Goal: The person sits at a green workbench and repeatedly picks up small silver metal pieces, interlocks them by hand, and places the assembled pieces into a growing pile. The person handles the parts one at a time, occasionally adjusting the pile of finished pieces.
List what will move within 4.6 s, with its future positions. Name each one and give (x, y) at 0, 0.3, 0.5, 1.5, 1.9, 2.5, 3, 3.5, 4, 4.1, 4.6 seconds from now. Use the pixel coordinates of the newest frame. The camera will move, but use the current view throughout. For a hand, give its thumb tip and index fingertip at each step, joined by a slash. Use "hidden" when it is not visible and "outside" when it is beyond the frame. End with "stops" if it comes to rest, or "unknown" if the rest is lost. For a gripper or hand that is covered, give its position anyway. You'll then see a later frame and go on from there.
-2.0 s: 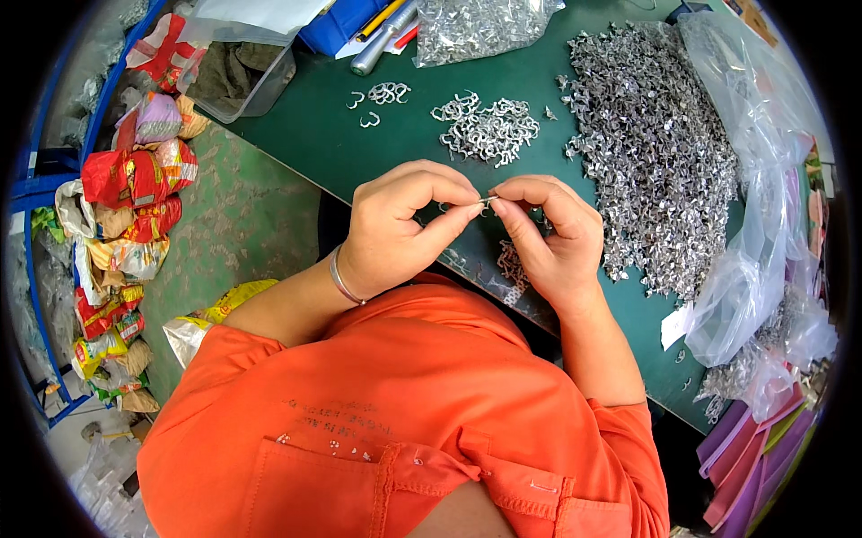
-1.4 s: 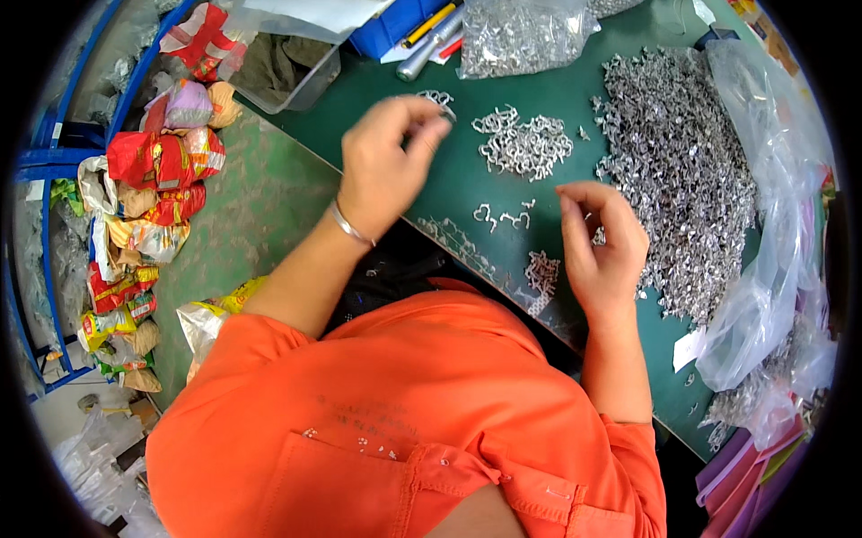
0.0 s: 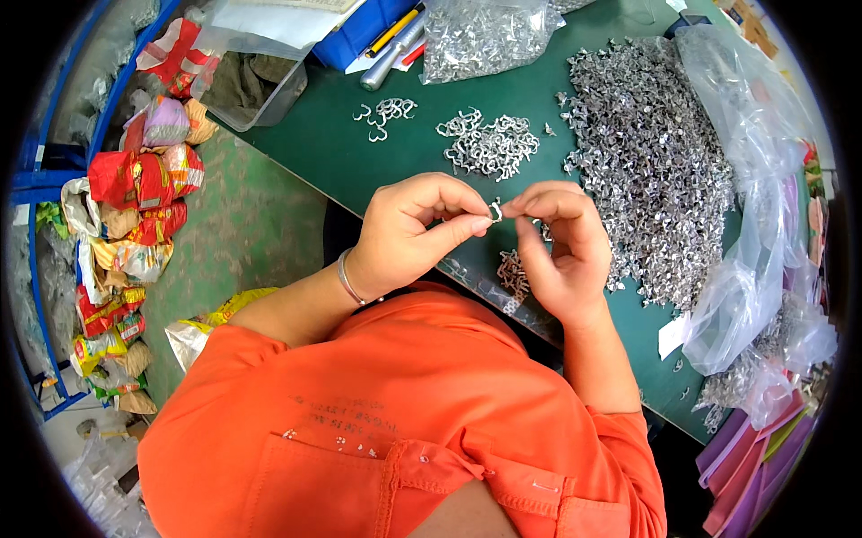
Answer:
small silver metal hook: (496, 210) (498, 219) (586, 195) hidden hidden hidden hidden hidden hidden hidden hidden
small silver metal hook: hidden hidden hidden (498, 222) (502, 227) (377, 109) hidden hidden hidden hidden hidden
small silver metal hook: hidden hidden hidden hidden hidden hidden (475, 219) (499, 208) (506, 220) (508, 222) (517, 256)
left hand: (475, 225)/(477, 211) (475, 225)/(479, 207) (452, 198)/(456, 186) (481, 227)/(493, 205) (477, 226)/(485, 218) (374, 112)/(372, 107) (467, 220)/(469, 209) (487, 212)/(483, 206) (487, 223)/(486, 211) (486, 223)/(486, 212) (487, 208)/(491, 195)
right hand: (521, 219)/(527, 207) (512, 218)/(524, 206) (586, 199)/(591, 188) (506, 230)/(516, 210) (508, 230)/(524, 208) (548, 207)/(552, 205) (509, 220)/(509, 217) (503, 220)/(509, 207) (510, 226)/(525, 212) (513, 227)/(531, 210) (531, 256)/(533, 253)

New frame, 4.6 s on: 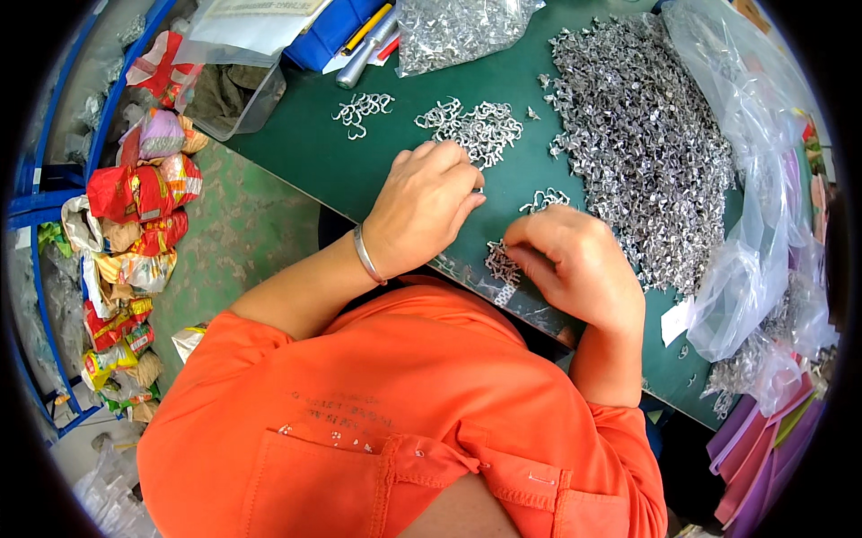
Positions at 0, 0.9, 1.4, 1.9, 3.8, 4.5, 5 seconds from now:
small silver metal hook: hidden hidden hidden hidden hidden (475, 182) (493, 202)
left hand: (474, 198)/(476, 185) (477, 207)/(479, 202) (448, 206)/(449, 195) (452, 200)/(449, 185) (460, 182)/(468, 163) (465, 187)/(479, 169) (476, 208)/(478, 201)
right hand: (520, 246)/(521, 242) (509, 219)/(527, 194) (493, 206)/(494, 199) (508, 252)/(505, 241) (509, 198)/(506, 180) (506, 206)/(501, 187) (502, 211)/(518, 195)

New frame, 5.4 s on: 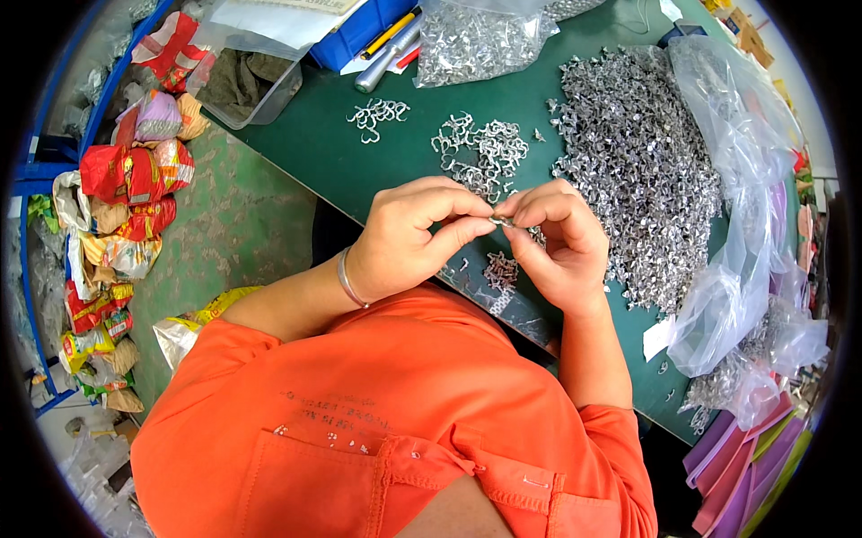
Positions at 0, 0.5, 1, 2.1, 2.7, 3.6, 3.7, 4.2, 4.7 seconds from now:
small silver metal hook: (500, 221) (499, 222) (554, 223) hidden hidden hidden hidden hidden hidden
small silver metal hook: hidden hidden hidden (504, 195) (500, 211) (581, 209) (563, 223) (542, 215) hidden
left hand: (478, 221)/(482, 213) (481, 226)/(488, 219) (467, 204)/(475, 179) (467, 193)/(468, 176) (475, 214)/(481, 205) (460, 193)/(466, 181) (454, 183)/(459, 174) (481, 194)/(484, 180) (486, 191)/(486, 177)
right hand: (509, 226)/(519, 223) (518, 222)/(525, 212) (561, 226)/(560, 217) (511, 201)/(510, 191) (507, 217)/(521, 195) (583, 216)/(581, 205) (577, 229)/(571, 217) (560, 220)/(553, 209) (543, 208)/(544, 195)

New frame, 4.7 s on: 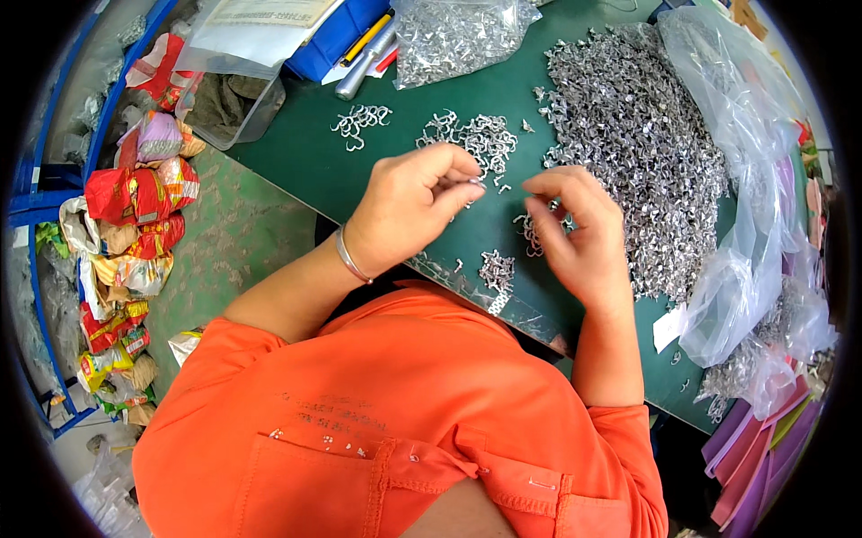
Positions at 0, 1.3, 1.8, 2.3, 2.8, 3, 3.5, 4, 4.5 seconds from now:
small silver metal hook: (478, 182) (498, 205) (539, 220) hidden hidden hidden hidden hidden hidden
small silver metal hook: hidden hidden hidden hidden (510, 195) (511, 197) (513, 204) (542, 205) hidden
left hand: (475, 189)/(474, 174) (479, 216)/(479, 198) (475, 162)/(478, 150) (488, 168)/(496, 158) (498, 198)/(500, 185) (496, 213)/(501, 194) (494, 203)/(503, 199) (475, 183)/(482, 168) (475, 179)/(471, 165)
right hand: (535, 202)/(535, 188) (521, 212)/(528, 189) (554, 221)/(552, 214) (555, 194)/(557, 188) (517, 205)/(532, 189) (521, 205)/(537, 195) (522, 209)/(537, 201) (551, 206)/(560, 188) (573, 201)/(575, 193)

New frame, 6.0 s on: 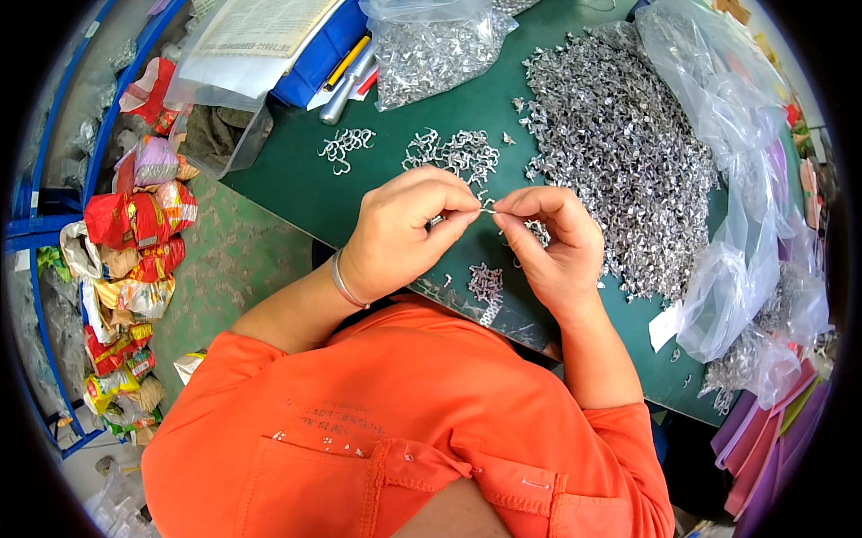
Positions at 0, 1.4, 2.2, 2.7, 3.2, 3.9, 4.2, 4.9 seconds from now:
small silver metal hook: (488, 207) (493, 227) (534, 227) hidden hidden hidden hidden hidden
small silver metal hook: hidden hidden hidden hidden (487, 212) (463, 200) (342, 133) hidden
left hand: (467, 214)/(469, 206) (480, 232)/(482, 224) (450, 187)/(451, 176) (463, 190)/(458, 178) (476, 211)/(478, 186) (444, 196)/(444, 187) (333, 131)/(330, 123) (456, 203)/(461, 192)
right hand: (495, 217)/(510, 208) (502, 231)/(517, 211) (548, 231)/(542, 222) (536, 207)/(535, 196) (491, 224)/(507, 202) (501, 218)/(504, 211) (507, 211)/(512, 205) (503, 213)/(506, 204)

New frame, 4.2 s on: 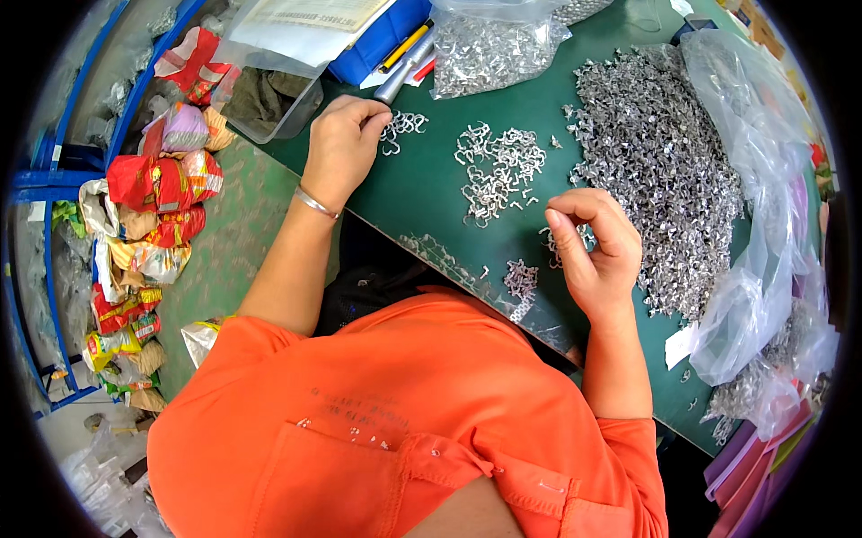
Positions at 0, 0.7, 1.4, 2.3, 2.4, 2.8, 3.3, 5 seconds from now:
small silver metal hook: hidden hidden hidden hidden hidden (517, 206) (528, 222) (452, 156)
left hand: (383, 112)/(380, 105) (499, 198)/(505, 188) (493, 232)/(496, 169) (463, 192)/(465, 181) (461, 181)/(462, 176) (500, 210)/(509, 201) (508, 226)/(515, 216) (443, 164)/(443, 156)
right hand: (550, 210)/(556, 205) (545, 211)/(550, 203) (574, 208)/(574, 195) unknown

